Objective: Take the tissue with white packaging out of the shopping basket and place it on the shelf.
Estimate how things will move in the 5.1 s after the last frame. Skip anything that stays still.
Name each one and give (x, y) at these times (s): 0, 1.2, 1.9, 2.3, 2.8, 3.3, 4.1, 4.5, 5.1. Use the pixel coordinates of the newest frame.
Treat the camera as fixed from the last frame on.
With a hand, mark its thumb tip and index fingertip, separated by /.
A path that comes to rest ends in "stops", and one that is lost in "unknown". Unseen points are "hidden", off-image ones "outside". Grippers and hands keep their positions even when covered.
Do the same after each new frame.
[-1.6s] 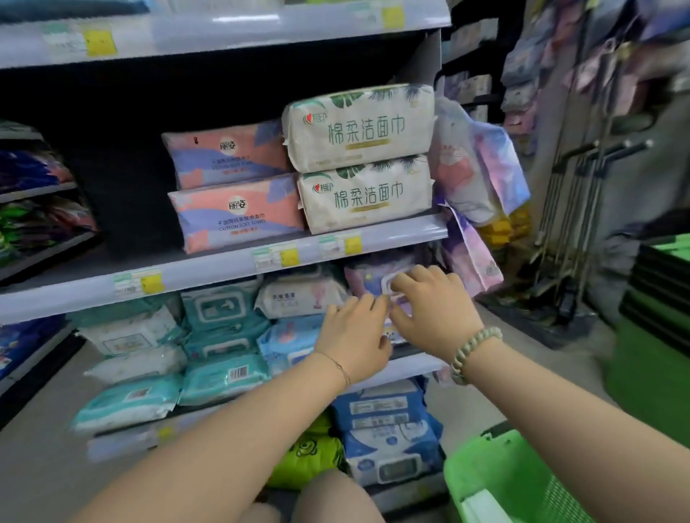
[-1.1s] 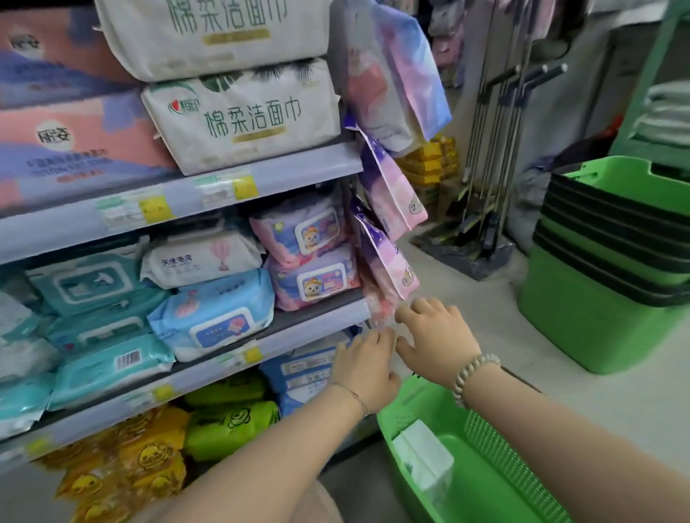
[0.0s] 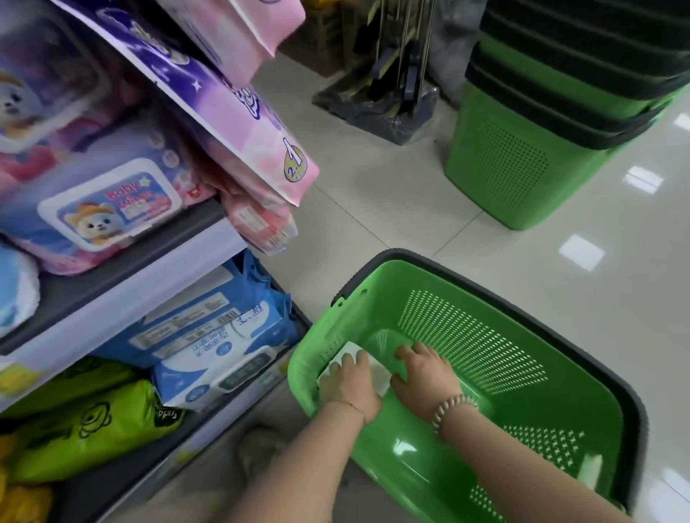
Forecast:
white tissue pack with leaf print: (354, 370) (365, 382) (373, 371) (388, 359) (365, 347) (306, 338) hidden hidden hidden
left hand: (376, 389)/(361, 356) (380, 402)/(346, 358) (405, 377)/(344, 338) (392, 356)/(336, 326) (338, 333)/(298, 318) (215, 333)/(208, 298) unknown
right hand: (389, 371)/(391, 349) (398, 385)/(391, 373) (409, 369)/(397, 341) (436, 377)/(445, 357) (442, 366)/(455, 348) (411, 338)/(421, 314) unknown

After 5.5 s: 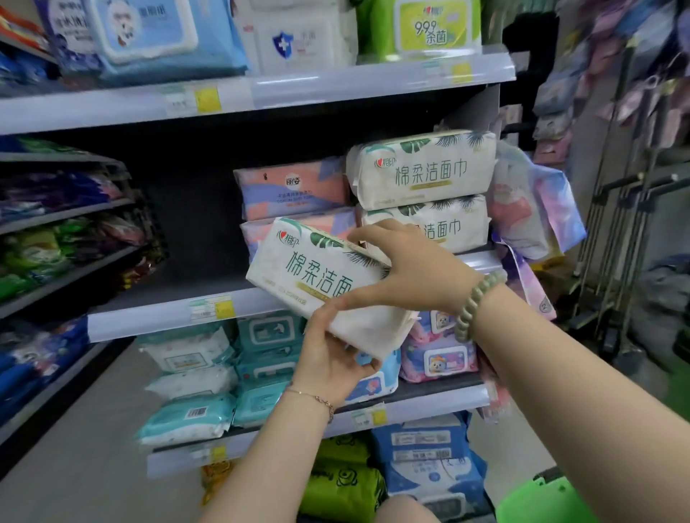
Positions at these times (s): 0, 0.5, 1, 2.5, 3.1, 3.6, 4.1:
white tissue pack with leaf print: (329, 286) (291, 252) (261, 203) (290, 185) stops
left hand: (351, 299)/(361, 297) (325, 274)/(333, 271) (218, 224)/(201, 217) (261, 211)/(228, 207) (240, 242)/(226, 225) (216, 283)/(200, 261) (151, 384)/(133, 358)
right hand: (332, 302)/(344, 236) (350, 301)/(333, 222) (336, 244)/(296, 187) (329, 221)/(317, 199) (296, 234)/(293, 211) (259, 272)/(251, 247) (168, 373)/(162, 342)

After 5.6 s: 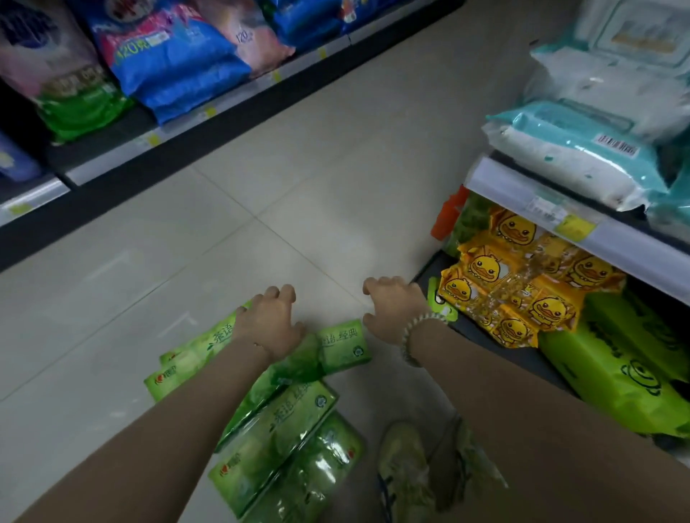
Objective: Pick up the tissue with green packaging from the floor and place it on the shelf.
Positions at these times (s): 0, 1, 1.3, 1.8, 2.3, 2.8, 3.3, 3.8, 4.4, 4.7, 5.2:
long green tissue pack: (307, 474) (293, 484) (293, 484) (304, 464) (301, 426) (283, 374) (260, 319) hidden hidden hidden hidden
left hand: (305, 318)/(292, 296) outside outside (284, 518)/(277, 507) (281, 454)/(263, 459) (252, 391)/(222, 376) (212, 306)/(192, 279) (166, 77)/(140, 88) unknown
right hand: (366, 309)/(368, 289) (333, 446)/(343, 422) (339, 457)/(349, 415) (349, 433)/(364, 413) (359, 394)/(377, 376) (350, 352)/(378, 330) (364, 281)/(397, 251) (497, 137)/(539, 100) unknown

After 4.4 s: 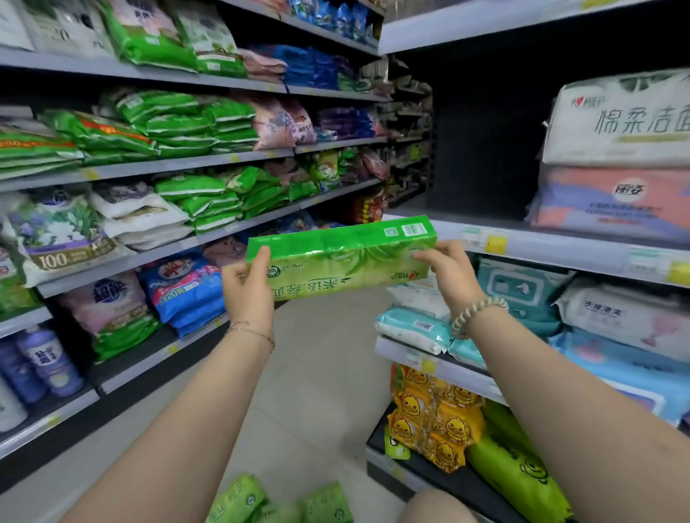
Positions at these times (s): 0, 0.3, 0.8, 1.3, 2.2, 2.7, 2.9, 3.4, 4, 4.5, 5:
long green tissue pack: (342, 259) (375, 236) (399, 223) (404, 210) (430, 195) (451, 193) (458, 190) (467, 187) (475, 183) stops
left hand: (263, 248)/(257, 270) (275, 212)/(277, 248) (319, 209)/(305, 234) (329, 205)/(320, 215) (379, 199)/(366, 179) (397, 194)/(383, 182) (403, 195)/(408, 190) (426, 192)/(414, 182) (443, 197)/(439, 191) (460, 190)/(452, 185) (440, 187)/(432, 182)
right hand: (414, 249)/(422, 248) (479, 189)/(469, 225) (496, 210)/(522, 223) (489, 209)/(500, 203) (500, 202)/(501, 159) (451, 201)/(458, 194) (447, 196)/(460, 191) (463, 192)/(464, 192) (472, 198)/(481, 197) (478, 193)/(500, 192) (456, 182)/(463, 175)

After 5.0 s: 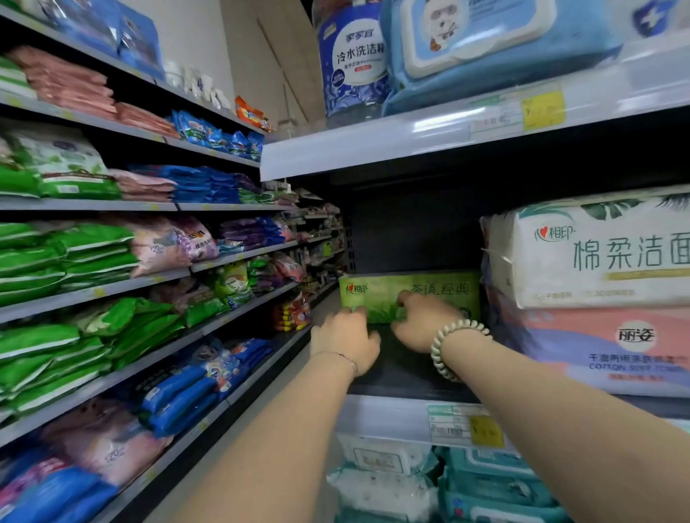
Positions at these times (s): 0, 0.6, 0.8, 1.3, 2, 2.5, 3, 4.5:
left hand: (375, 328)/(363, 320) (329, 381)/(312, 375) (282, 450)/(264, 428) outside outside outside outside unknown
right hand: (395, 320)/(400, 307) (350, 366)/(353, 338) (302, 422)/(304, 386) outside outside outside outside outside

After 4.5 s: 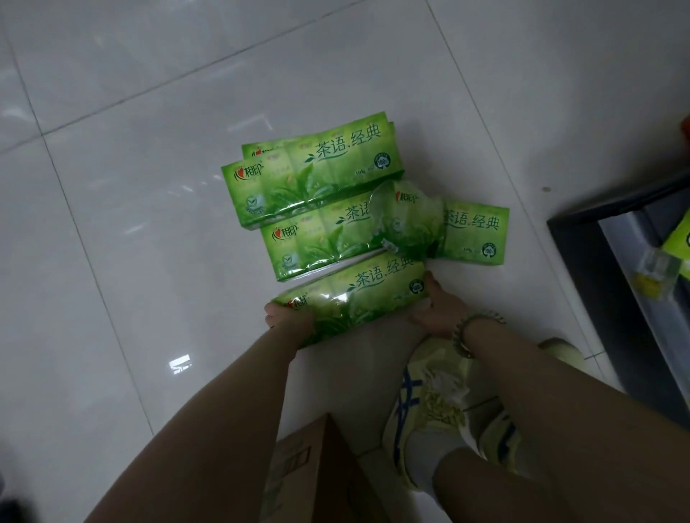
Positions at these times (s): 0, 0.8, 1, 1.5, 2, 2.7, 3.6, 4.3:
long green tissue pack: (350, 295) (358, 299) (363, 309) (370, 315) (401, 298) hidden hidden hidden
left hand: (303, 308)/(278, 311) (298, 310)/(283, 313) (303, 319)/(276, 313) (301, 317)/(282, 299) (299, 285)/(282, 257) (438, 177)/(396, 94) unknown
right hand: (404, 310)/(426, 269) (405, 306)/(421, 283) (412, 319)/(424, 312) (446, 315)/(461, 327) (497, 303)/(515, 302) outside unknown

